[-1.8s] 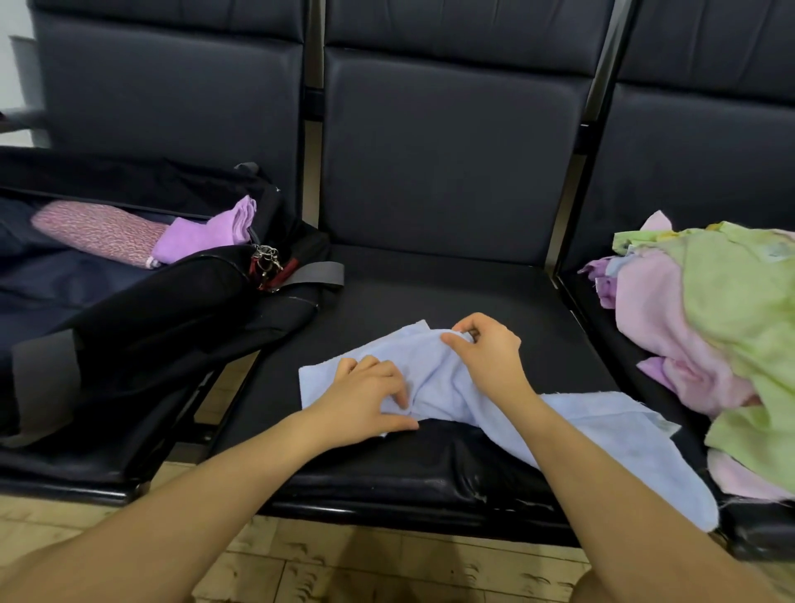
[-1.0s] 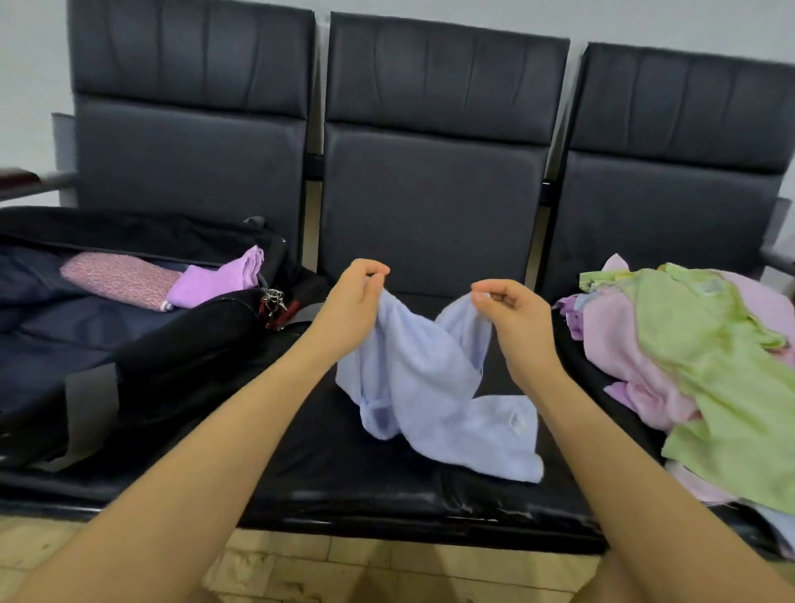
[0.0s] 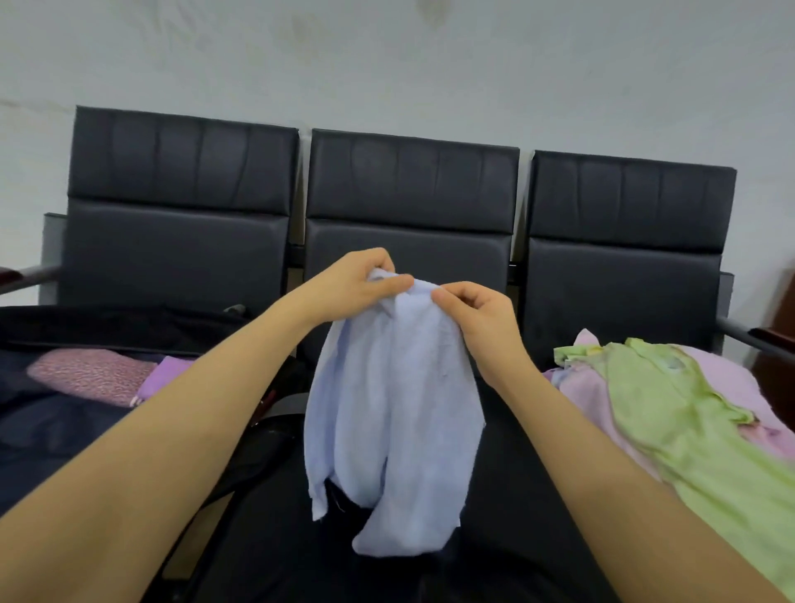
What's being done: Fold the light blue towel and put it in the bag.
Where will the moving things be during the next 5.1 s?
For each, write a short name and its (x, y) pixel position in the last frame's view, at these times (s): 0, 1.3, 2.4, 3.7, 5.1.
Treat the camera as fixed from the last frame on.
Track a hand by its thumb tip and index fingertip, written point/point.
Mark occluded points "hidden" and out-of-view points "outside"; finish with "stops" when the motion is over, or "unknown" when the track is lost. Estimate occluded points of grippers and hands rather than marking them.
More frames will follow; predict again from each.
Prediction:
light blue towel: (397, 410) (421, 420) (443, 379) (459, 364) (441, 373)
left hand: (410, 276)/(387, 290) (386, 280)/(384, 276) (319, 254)/(334, 232) (315, 220)/(301, 199) (303, 215)/(295, 237)
right hand: (438, 291)/(430, 296) (495, 311)/(491, 281) (589, 248)/(592, 227) (608, 226)/(622, 199) (620, 245)/(610, 245)

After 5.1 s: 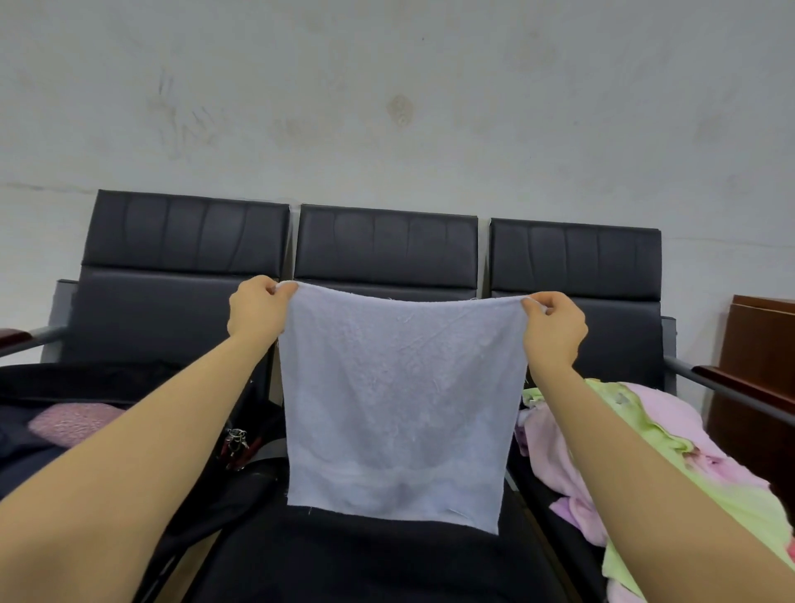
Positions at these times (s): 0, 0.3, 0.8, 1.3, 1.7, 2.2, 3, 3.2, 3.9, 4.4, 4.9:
light blue towel: (400, 408) (401, 428) (401, 430) (404, 407) (403, 357) (398, 502) (396, 503) (398, 505) (397, 544) (391, 543) (361, 539)
left hand: (287, 282)/(281, 299) (278, 293)/(282, 305) (279, 291)/(282, 308) (303, 306)/(308, 320) (295, 321)/(302, 329) (289, 450)/(285, 472) (319, 451)/(311, 443) (365, 479)/(358, 466) (349, 507)/(333, 487) (322, 513)/(323, 488) (342, 461)/(346, 474)
right hand: (534, 299)/(528, 300) (536, 311)/(528, 300) (541, 306)/(536, 308) (508, 312)/(505, 314) (508, 329)/(506, 329) (509, 439)/(506, 449) (467, 436)/(471, 434) (432, 463)/(435, 444) (432, 528)/(428, 503) (408, 538)/(400, 513) (360, 535)/(355, 509)

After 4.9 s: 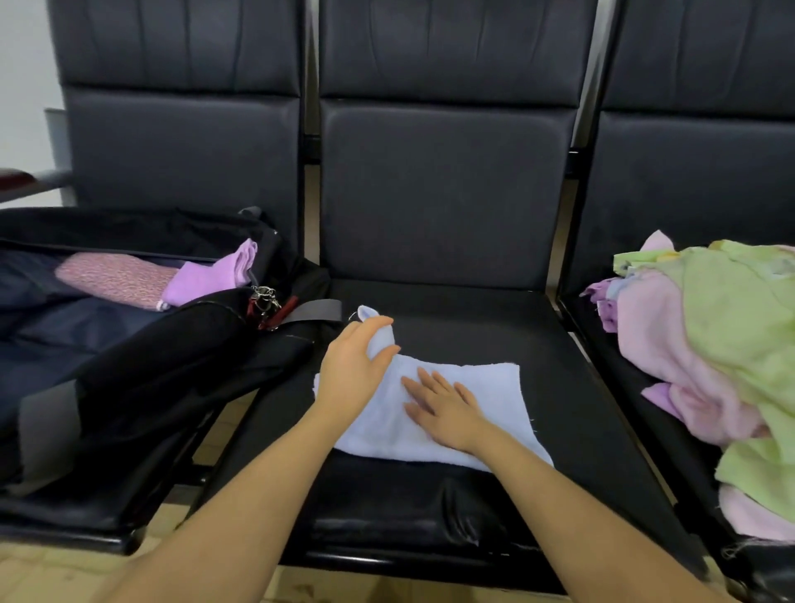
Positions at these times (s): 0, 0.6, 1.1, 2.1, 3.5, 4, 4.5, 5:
light blue towel: (410, 410) (489, 417) (476, 413) (476, 408) (489, 415) (489, 416) (483, 402) (471, 395)
left hand: (387, 329)/(392, 344) (499, 355)/(492, 352) (442, 392)/(442, 370) (446, 406)/(449, 403) (476, 443)/(440, 444) (449, 411)/(432, 420) (434, 369)/(423, 369) (433, 364)/(418, 361)
right hand: (409, 404)/(403, 377) (519, 390)/(507, 378) (493, 381)/(517, 375) (480, 401)/(473, 380) (505, 422)/(513, 432) (516, 461)/(534, 440) (523, 382)/(533, 378) (502, 379)/(538, 372)

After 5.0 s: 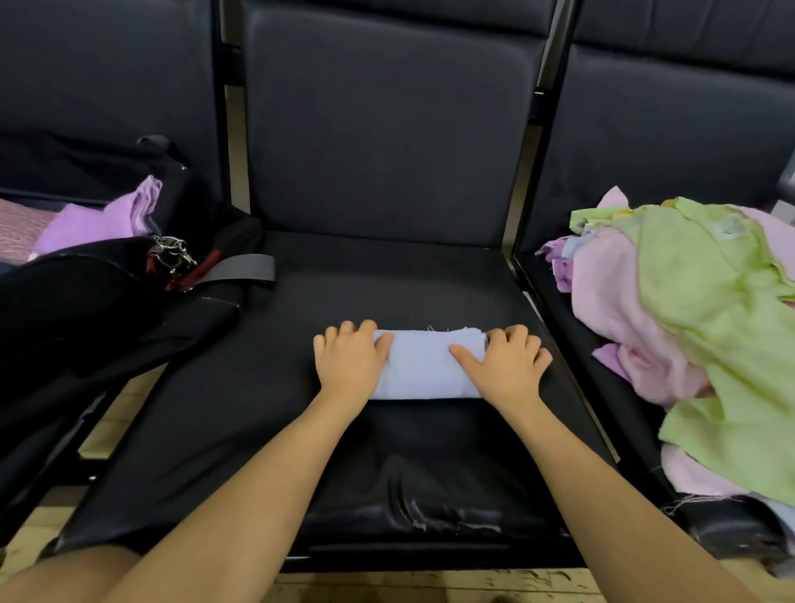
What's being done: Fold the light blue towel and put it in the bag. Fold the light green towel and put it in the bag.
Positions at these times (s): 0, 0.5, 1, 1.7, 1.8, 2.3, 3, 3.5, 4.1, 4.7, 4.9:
light blue towel: (422, 364) (403, 355) (205, 265) outside outside outside outside outside stops
light green towel: (727, 329) (727, 329) (727, 329) (727, 329) (727, 329) (727, 329) (727, 329) (727, 329) (727, 329) (759, 364) (769, 367)
left hand: (382, 329)/(366, 325) (364, 318)/(342, 318) (107, 209)/(80, 202) outside outside outside outside (49, 186)/(73, 175) (594, 274)/(593, 259) (698, 304)/(699, 309) (734, 282)/(741, 274)
right hand: (456, 343)/(493, 335) (442, 327)/(462, 327) (224, 222)/(267, 221) outside outside outside/(25, 263) outside (146, 197)/(161, 184) (653, 282)/(657, 271) (769, 320)/(753, 324) outside/(789, 305)

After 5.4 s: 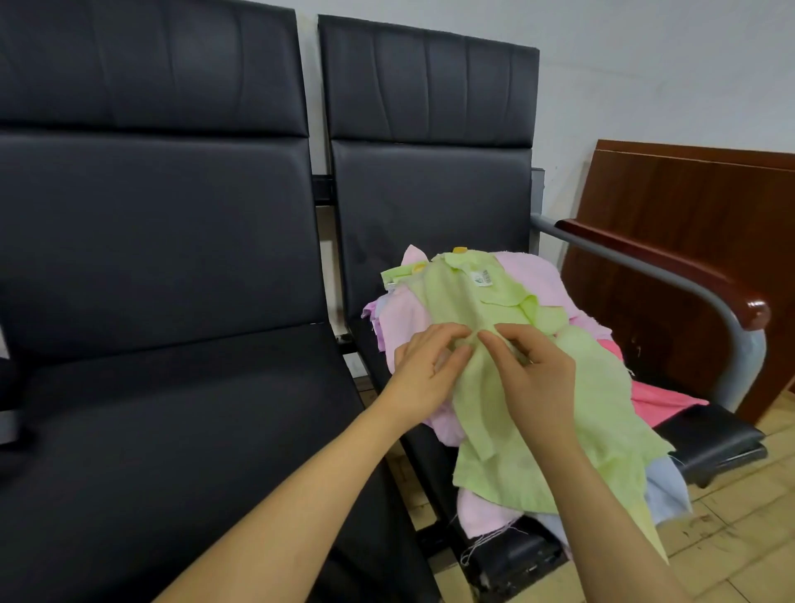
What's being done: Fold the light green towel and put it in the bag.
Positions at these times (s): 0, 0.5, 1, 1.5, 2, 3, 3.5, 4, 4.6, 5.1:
light green towel: (528, 392) (520, 396) (483, 400) (235, 517) (147, 527) (163, 486) (83, 525) outside outside outside
left hand: (466, 340)/(482, 338) (456, 327)/(462, 340) (349, 374)/(337, 379) (120, 473)/(120, 471) (51, 561)/(70, 507) (81, 524)/(90, 503) (17, 457)/(25, 471) (67, 418)/(80, 431) outside outside/(0, 387)
right hand: (483, 336)/(487, 336) (485, 341)/(486, 344) (421, 396)/(431, 398) (207, 436)/(214, 446) (155, 497)/(171, 471) (199, 471)/(219, 441) (159, 417)/(148, 432) (79, 401)/(63, 411) (39, 507)/(80, 466) (169, 372)/(159, 356)

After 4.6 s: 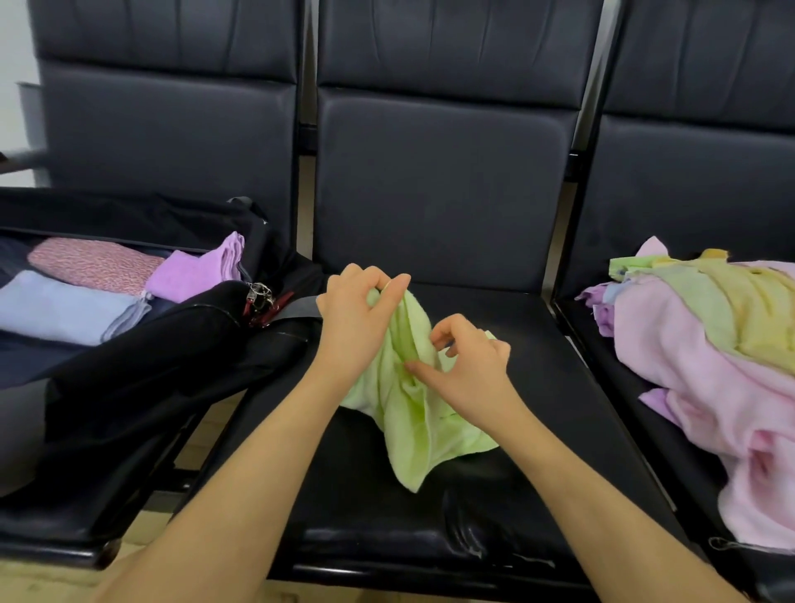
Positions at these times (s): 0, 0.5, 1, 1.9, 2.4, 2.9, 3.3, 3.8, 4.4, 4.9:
light green towel: (416, 392) (427, 386) (413, 396) (422, 394) (421, 388) (447, 325) (479, 282) (486, 325) (432, 356) (407, 364)
left hand: (404, 274)/(393, 303) (389, 296)/(392, 275) (421, 311)/(419, 288) (406, 320)/(400, 335) (354, 277)/(342, 282) (317, 169)/(348, 128) (321, 43)/(321, 18) (359, 180)/(370, 136) (399, 224)/(416, 202) (377, 232)/(378, 265)
right hand: (403, 364)/(429, 345) (509, 294)/(515, 279) (401, 349)/(412, 349) (432, 328)/(441, 342) (493, 318)/(497, 277) (614, 122)/(605, 110) (704, 35)/outside (625, 173)/(612, 131) (448, 237)/(440, 237) (410, 258)/(412, 261)

